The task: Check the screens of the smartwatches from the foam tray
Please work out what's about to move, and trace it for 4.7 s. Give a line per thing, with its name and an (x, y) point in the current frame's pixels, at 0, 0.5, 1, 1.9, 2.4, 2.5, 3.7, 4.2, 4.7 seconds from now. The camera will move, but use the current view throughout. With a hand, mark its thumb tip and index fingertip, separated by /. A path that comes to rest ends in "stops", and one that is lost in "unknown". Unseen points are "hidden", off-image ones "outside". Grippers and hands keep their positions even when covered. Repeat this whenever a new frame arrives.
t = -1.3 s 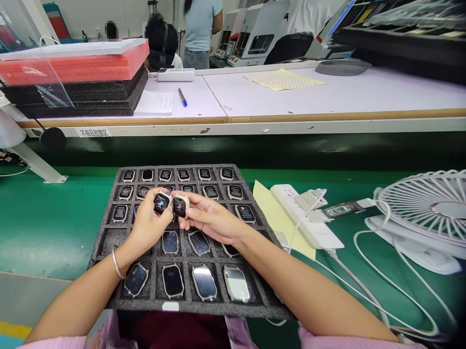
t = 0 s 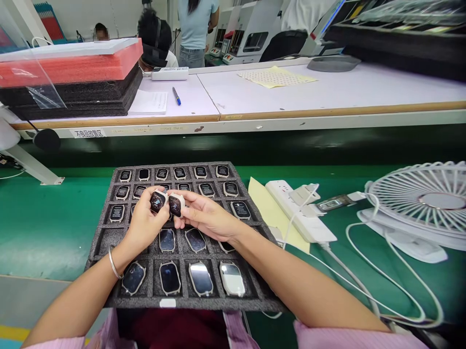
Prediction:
silver-cased smartwatch body: (157, 202) (157, 202) (157, 202) (156, 201) (162, 199) (164, 199) (167, 202) stops
silver-cased smartwatch body: (175, 206) (175, 206) (175, 207) (176, 204) (185, 197) (184, 196) (184, 199) stops
left hand: (166, 204)/(163, 190) (167, 204)/(164, 191) (167, 205)/(164, 192) (168, 204)/(164, 192) (159, 188)/(164, 188) (161, 190)/(165, 188) (171, 202)/(166, 193) (173, 203)/(168, 193) (168, 203)/(168, 193)
right hand: (180, 210)/(167, 194) (180, 210)/(167, 194) (181, 211)/(168, 195) (181, 208)/(169, 193) (185, 190)/(180, 188) (184, 191)/(179, 186) (183, 205)/(178, 190) (181, 206)/(178, 190) (181, 199)/(179, 191)

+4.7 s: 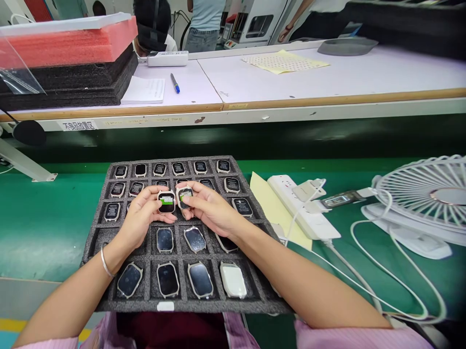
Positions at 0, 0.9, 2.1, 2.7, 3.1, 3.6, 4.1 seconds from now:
silver-cased smartwatch body: (167, 202) (165, 201) (158, 188) (167, 192) stops
left hand: (165, 202)/(166, 191) (168, 202)/(165, 191) (177, 207)/(162, 166) (171, 199)/(165, 177) (172, 203)/(166, 182) stops

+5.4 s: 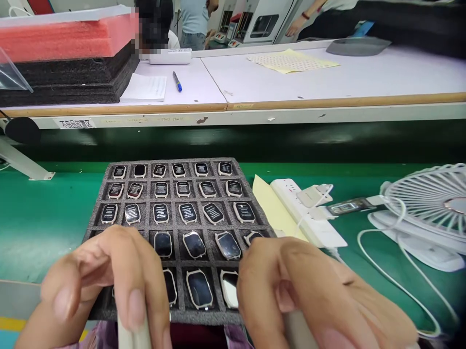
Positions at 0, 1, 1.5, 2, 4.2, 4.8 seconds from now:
silver-cased smartwatch body: (299, 331) (188, 197) stops
right hand: (344, 307)/(269, 347) (189, 214)/(184, 185) (189, 212)/(184, 186) (189, 211)/(183, 186) (185, 209)/(180, 187) (187, 211)/(181, 183)

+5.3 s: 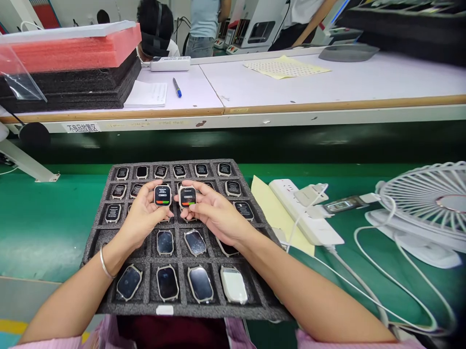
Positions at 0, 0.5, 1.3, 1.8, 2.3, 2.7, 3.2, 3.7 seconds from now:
silver-cased smartwatch body: (162, 196) (164, 195) (163, 195) (166, 196) (165, 197) (166, 197) (170, 202) (169, 200)

